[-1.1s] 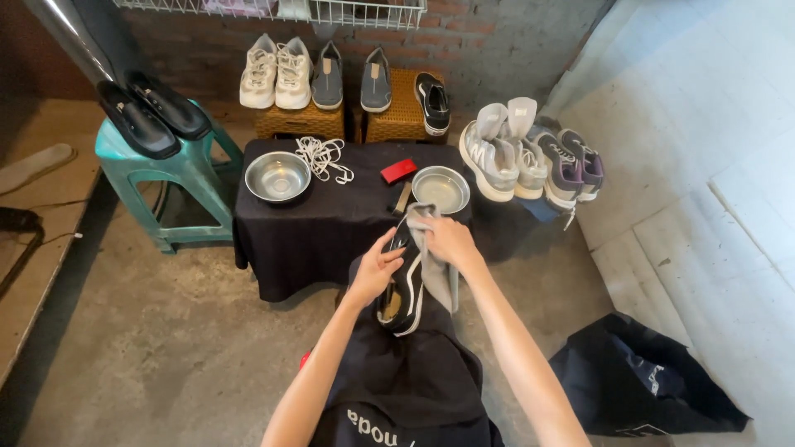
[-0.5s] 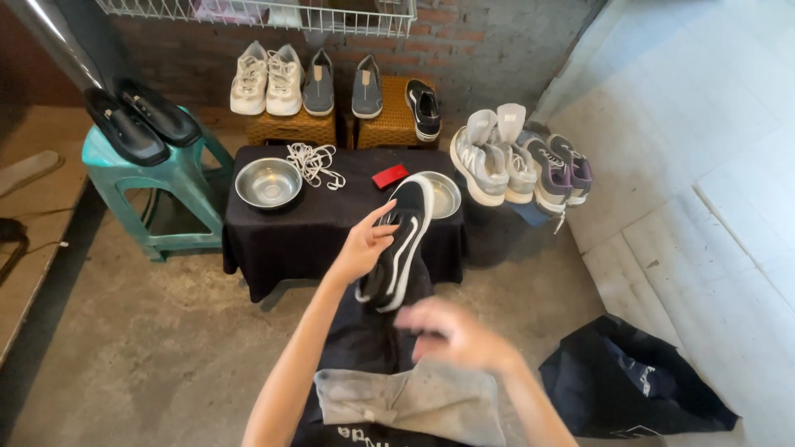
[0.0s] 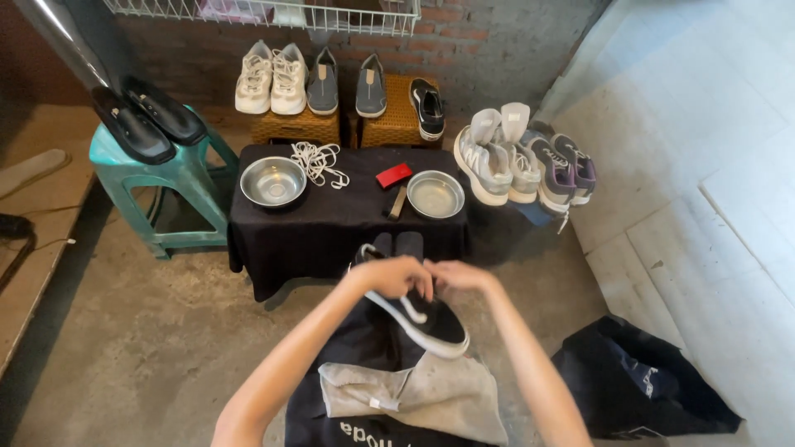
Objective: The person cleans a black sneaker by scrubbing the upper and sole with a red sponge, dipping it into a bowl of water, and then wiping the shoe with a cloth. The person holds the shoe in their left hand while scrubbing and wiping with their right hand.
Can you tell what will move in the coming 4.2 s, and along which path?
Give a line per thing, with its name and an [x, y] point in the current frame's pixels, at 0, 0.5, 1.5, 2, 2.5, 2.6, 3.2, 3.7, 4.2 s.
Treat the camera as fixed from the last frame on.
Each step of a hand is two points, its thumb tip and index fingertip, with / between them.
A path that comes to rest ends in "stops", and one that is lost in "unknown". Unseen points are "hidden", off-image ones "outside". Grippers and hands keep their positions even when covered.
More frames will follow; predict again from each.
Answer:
black sneaker with white stripe: [416, 308] [404, 306] [393, 250] [404, 267] [413, 252] [412, 250] [404, 253] [412, 265] [411, 273]
grey cloth: [416, 392] [416, 392] [374, 370] [416, 355] stops
red sponge: [394, 175] [394, 175] [394, 175] [394, 175] [392, 168] [391, 169] [416, 155] [432, 189] [439, 180]
left hand: [411, 284]/[431, 298] [414, 266]/[393, 270] [391, 222]/[395, 223] [403, 249]/[402, 235] [406, 241]/[421, 239] [406, 239]/[420, 237] [401, 236]/[415, 229] [411, 242]/[425, 231] [410, 249]/[419, 239]
right hand: [423, 261]/[427, 273] [420, 283]/[422, 289] [379, 355]/[380, 330] [401, 183]/[412, 175] [377, 175]/[393, 157] [377, 179]/[393, 165] [403, 163]/[421, 145] [420, 202]/[437, 175] [424, 192]/[448, 168]

